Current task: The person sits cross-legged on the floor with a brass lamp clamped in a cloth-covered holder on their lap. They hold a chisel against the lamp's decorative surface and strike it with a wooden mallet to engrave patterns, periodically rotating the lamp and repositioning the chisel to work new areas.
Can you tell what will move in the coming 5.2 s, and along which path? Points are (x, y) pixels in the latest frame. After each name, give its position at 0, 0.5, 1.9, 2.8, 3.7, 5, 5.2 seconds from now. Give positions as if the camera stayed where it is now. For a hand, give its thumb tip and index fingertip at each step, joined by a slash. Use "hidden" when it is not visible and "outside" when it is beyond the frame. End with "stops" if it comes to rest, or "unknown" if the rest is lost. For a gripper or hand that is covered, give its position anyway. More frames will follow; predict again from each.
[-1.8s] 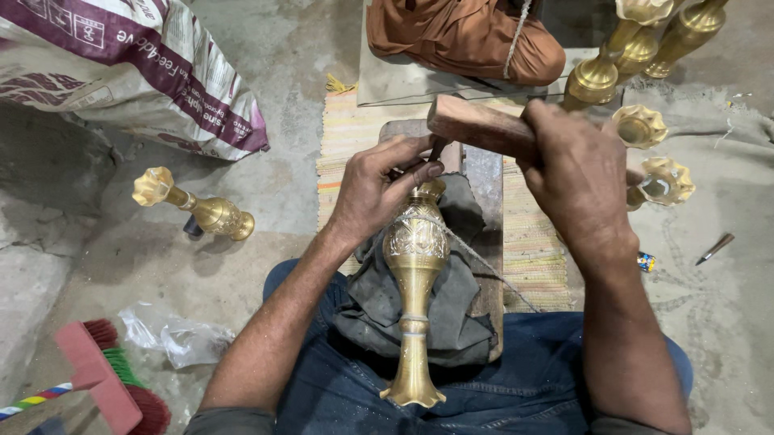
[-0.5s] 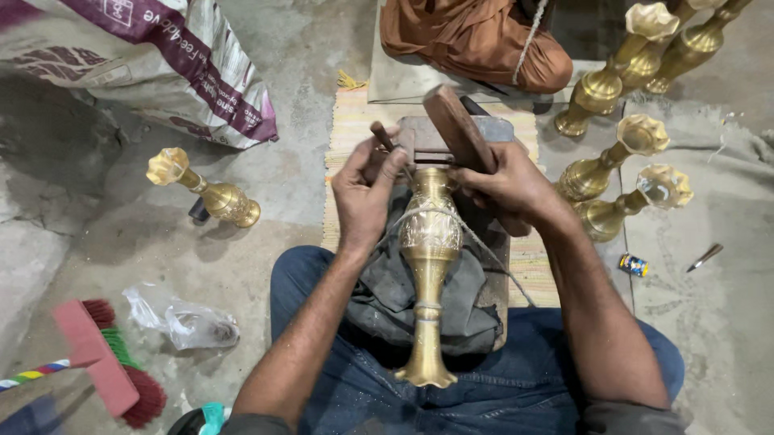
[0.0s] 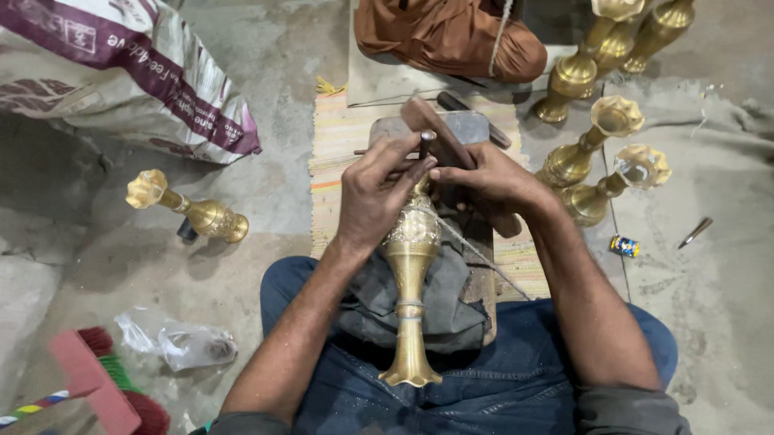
wooden mallet stick: (462, 164) (523, 123) (532, 134) (529, 121) (529, 129) (523, 105) (523, 103)
right hand: (430, 176)/(432, 179) (507, 140)/(515, 98) (515, 137)/(527, 110) (516, 141)/(530, 105) (518, 140)/(533, 117) (507, 124)/(519, 93) (508, 131)/(523, 101)

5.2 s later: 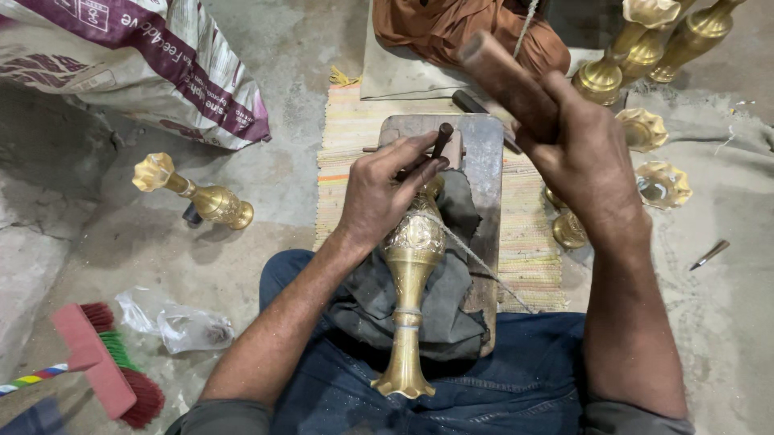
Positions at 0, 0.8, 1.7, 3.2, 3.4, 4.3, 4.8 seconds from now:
wooden mallet stick: (538, 110) (532, 116) (554, 91) (527, 111) (524, 114) (525, 124) (523, 134)
right hand: (520, 139)/(538, 109) (511, 136)/(529, 108) (514, 119)/(531, 88) (502, 138)/(524, 116) (500, 140)/(521, 115) (508, 137)/(516, 102) (511, 131)/(527, 110)

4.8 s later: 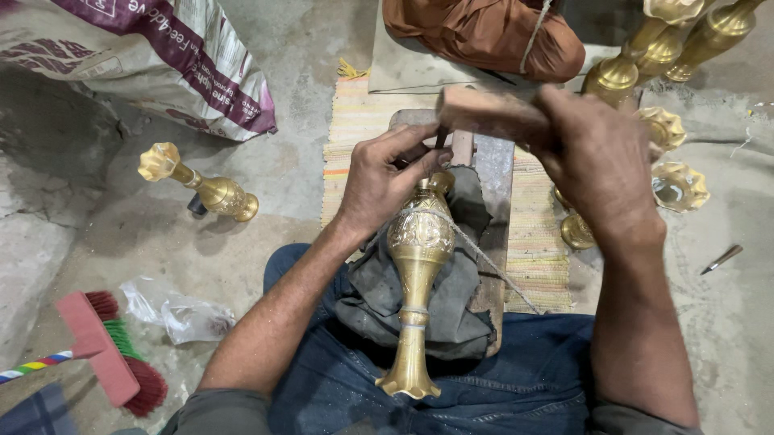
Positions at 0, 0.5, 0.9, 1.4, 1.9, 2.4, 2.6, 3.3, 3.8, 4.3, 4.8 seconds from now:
wooden mallet stick: (541, 129) (547, 126) (544, 128) (540, 111) (533, 127) (533, 111) (535, 112) (526, 132) (468, 158) (498, 140) (564, 121)
small dark metal chisel: (438, 146) (440, 143) (440, 144) (440, 142) (441, 143) (438, 142) (438, 144) (434, 151) (378, 139) (445, 151) (449, 161)
left hand: (444, 158)/(444, 123) (442, 159)/(443, 124) (442, 159)/(445, 125) (440, 160)/(444, 126) (439, 158)/(446, 128) (439, 160)/(446, 127) (437, 164)/(444, 132) (433, 166)/(439, 137) (394, 152)/(392, 125) (447, 169)/(440, 140) (452, 174)/(448, 146)
right hand: (528, 126)/(546, 105) (527, 133)/(545, 107) (523, 136)/(538, 111) (519, 136)/(538, 118) (520, 136)/(540, 111) (520, 134)/(535, 109) (520, 137)/(537, 113) (517, 144)/(533, 122) (443, 180)/(455, 187) (478, 172)/(486, 145) (532, 133)/(559, 103)

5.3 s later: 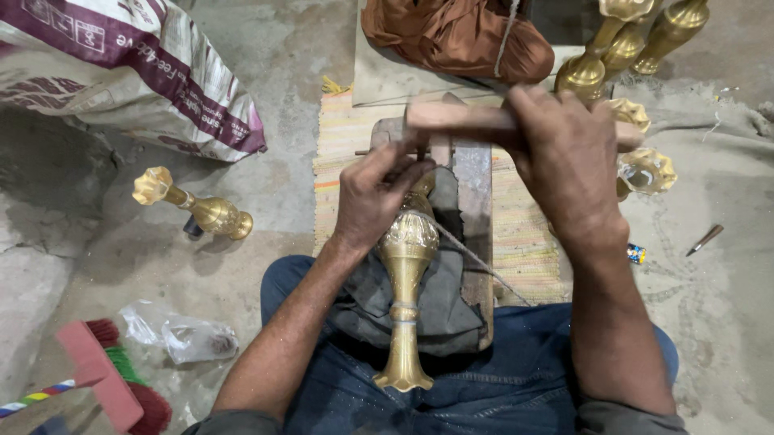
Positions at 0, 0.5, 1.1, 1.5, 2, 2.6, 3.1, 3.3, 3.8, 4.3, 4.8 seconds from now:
wooden mallet stick: (520, 127) (516, 120) (511, 115) (506, 116) (526, 125) (509, 117) (522, 125) (529, 118) (521, 110) (522, 84) (503, 99)
right hand: (503, 132)/(518, 104) (497, 126)/(506, 91) (505, 124)/(515, 98) (502, 130)/(519, 107) (502, 130)/(517, 99) (502, 125)/(514, 101) (505, 130)/(516, 104) (510, 125)/(518, 101) (505, 115)/(517, 93) (506, 99)/(521, 76) (494, 124)/(512, 95)

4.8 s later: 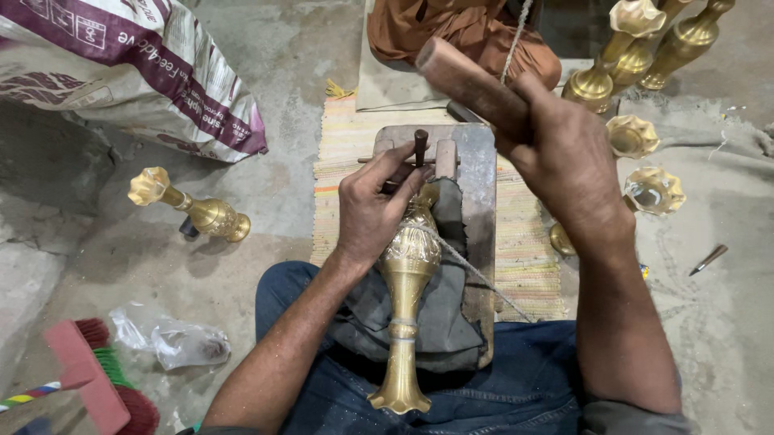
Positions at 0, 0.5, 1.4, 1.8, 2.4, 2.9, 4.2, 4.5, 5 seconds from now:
wooden mallet stick: (508, 111) (519, 130) (510, 102) (517, 132) (501, 126) (504, 125) (463, 183) (510, 146) (519, 139)
small dark metal chisel: (418, 157) (418, 160) (418, 160) (418, 161) (416, 162) (417, 163) (427, 177) (435, 175) (433, 175)
left hand: (426, 174)/(417, 143) (424, 173)/(416, 144) (424, 177)/(416, 145) (425, 174)/(417, 147) (422, 178)/(416, 144) (422, 180)/(417, 149) (433, 193)/(425, 162) (437, 191)/(432, 162) (439, 191)/(431, 168)
right hand: (498, 137)/(517, 108) (504, 136)/(515, 101) (497, 123)/(516, 95) (504, 138)/(511, 113) (497, 147)/(510, 122) (497, 146)/(507, 124) (439, 206)/(446, 201) (500, 160)/(509, 126) (512, 153)/(526, 130)

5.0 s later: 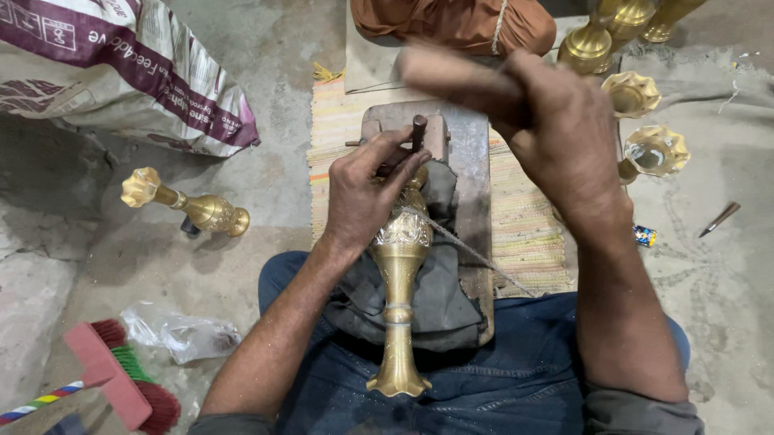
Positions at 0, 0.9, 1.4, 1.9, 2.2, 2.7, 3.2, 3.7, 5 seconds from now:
wooden mallet stick: (502, 97) (510, 106) (495, 98) (491, 89) (496, 95) (502, 74) (493, 100) (499, 77) (503, 87)
right hand: (496, 112)/(507, 86) (488, 108)/(505, 89) (491, 113)/(501, 90) (490, 110)/(499, 89) (492, 114)/(497, 85) (478, 111)/(494, 87) (476, 112)/(485, 75) (471, 110)/(482, 78) (476, 108)/(500, 84)

